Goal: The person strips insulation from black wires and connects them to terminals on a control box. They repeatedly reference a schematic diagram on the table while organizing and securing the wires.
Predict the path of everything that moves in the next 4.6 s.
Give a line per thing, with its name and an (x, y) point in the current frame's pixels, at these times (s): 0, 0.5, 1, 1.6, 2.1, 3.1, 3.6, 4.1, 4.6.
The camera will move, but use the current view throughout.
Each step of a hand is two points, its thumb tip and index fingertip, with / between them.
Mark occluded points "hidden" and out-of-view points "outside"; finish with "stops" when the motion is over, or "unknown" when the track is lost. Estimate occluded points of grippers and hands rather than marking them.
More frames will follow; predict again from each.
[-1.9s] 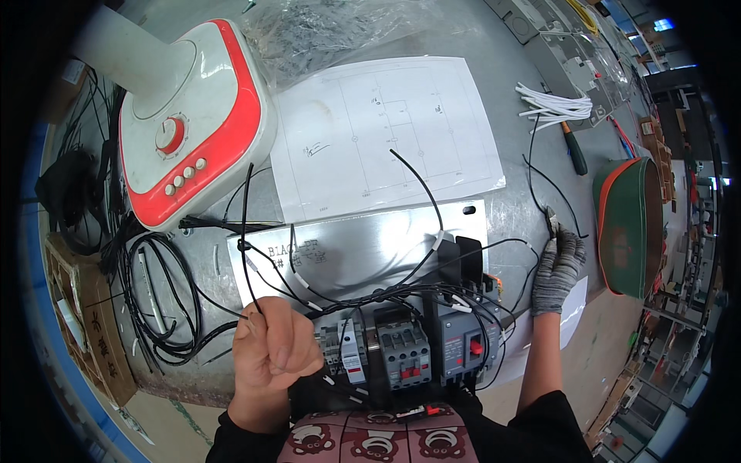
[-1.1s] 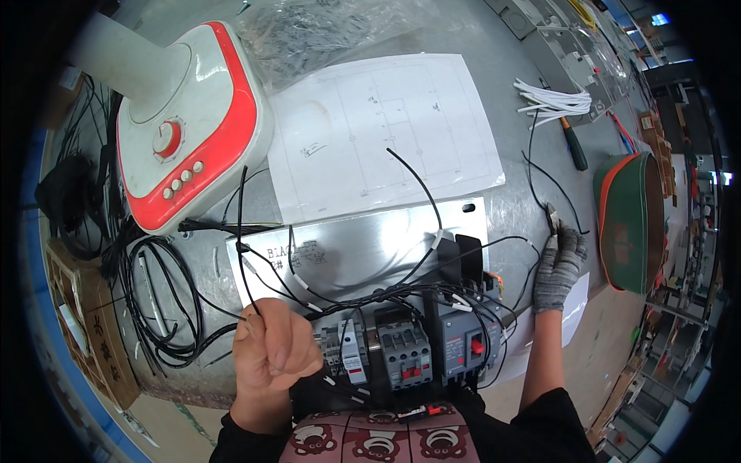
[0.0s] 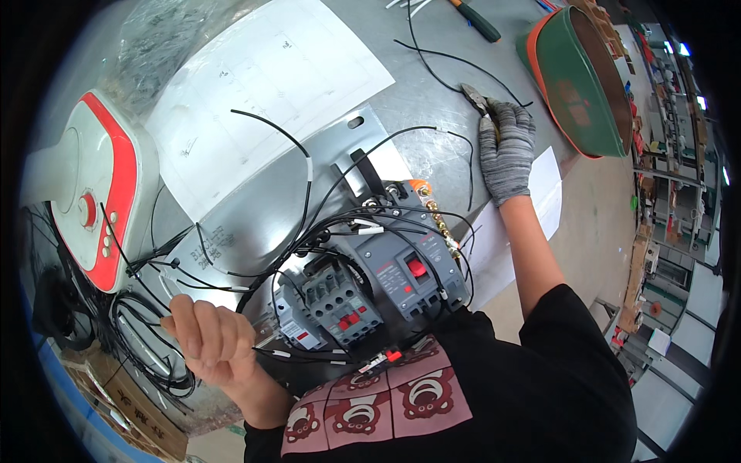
black wire: (144, 286) (147, 288) (147, 287) (181, 447) outside (362, 394) (364, 393) (370, 382) (361, 378)
yellow-handled cutting pliers: (484, 108) (482, 105) (483, 106) (476, 97) (466, 92) (469, 92) (468, 91) (468, 92) (471, 98)
left hand: (165, 315)/(191, 343) (166, 316)/(195, 347) (166, 312)/(190, 340) (191, 452)/outside outside (375, 379)/(389, 365) (375, 382)/(389, 366) (382, 371)/(396, 359) (372, 366)/(387, 357)
right hand: (488, 121)/(493, 104) (489, 121)/(493, 104) (485, 119)/(492, 102) (476, 109)/(486, 94) (469, 105)/(479, 91) (470, 106)/(480, 92) (469, 105)/(480, 89) (469, 106)/(480, 90) (472, 111)/(484, 93)

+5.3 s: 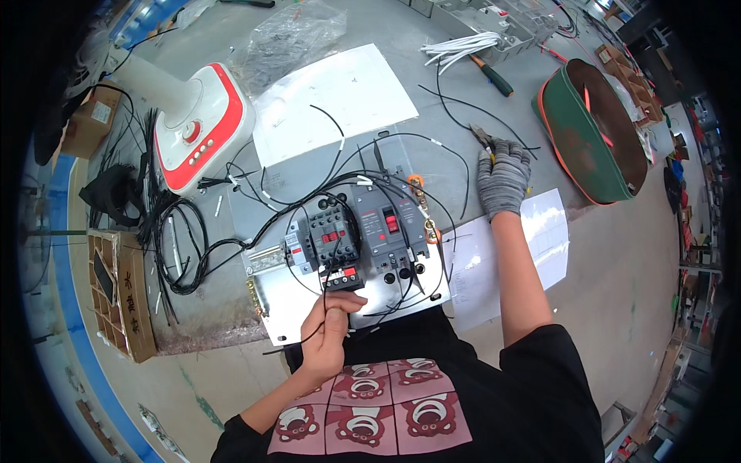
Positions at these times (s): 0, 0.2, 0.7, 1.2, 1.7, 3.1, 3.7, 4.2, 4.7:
black wire: (324, 315) (325, 315) (325, 316) (327, 318) (329, 321) (341, 325) (338, 349) (341, 353) (340, 357)
yellow-handled cutting pliers: (487, 141) (487, 141) (487, 141) (488, 143) (489, 141) (492, 145) (495, 146) (367, 111) (357, 128)
left hand: (337, 310)/(355, 310) (336, 309)/(354, 309) (336, 310)/(354, 310) (339, 312)/(357, 311) (341, 311)/(358, 313) (356, 319)/(373, 301) (361, 340)/(375, 328) (362, 346)/(375, 331) (361, 351)/(373, 338)

